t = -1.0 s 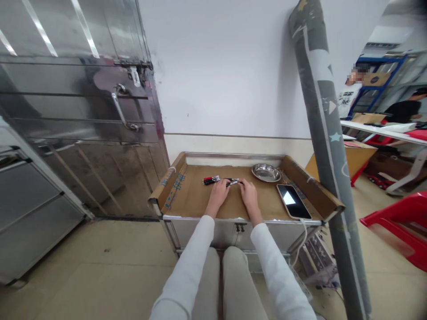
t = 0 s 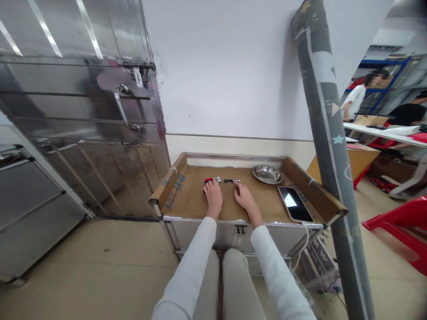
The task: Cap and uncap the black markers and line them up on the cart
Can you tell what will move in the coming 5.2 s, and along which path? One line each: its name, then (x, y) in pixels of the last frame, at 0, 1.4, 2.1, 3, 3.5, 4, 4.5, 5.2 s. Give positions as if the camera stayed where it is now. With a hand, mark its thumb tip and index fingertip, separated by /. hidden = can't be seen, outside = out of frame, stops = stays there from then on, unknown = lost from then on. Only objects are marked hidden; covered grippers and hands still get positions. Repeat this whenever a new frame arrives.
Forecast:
left hand: (214, 187)/(215, 184) (226, 189)/(229, 190) (226, 189)/(229, 190) (226, 189)/(229, 190) (227, 190)/(230, 190) (226, 190)/(228, 187) (227, 190)/(230, 186) (227, 190)/(231, 183)

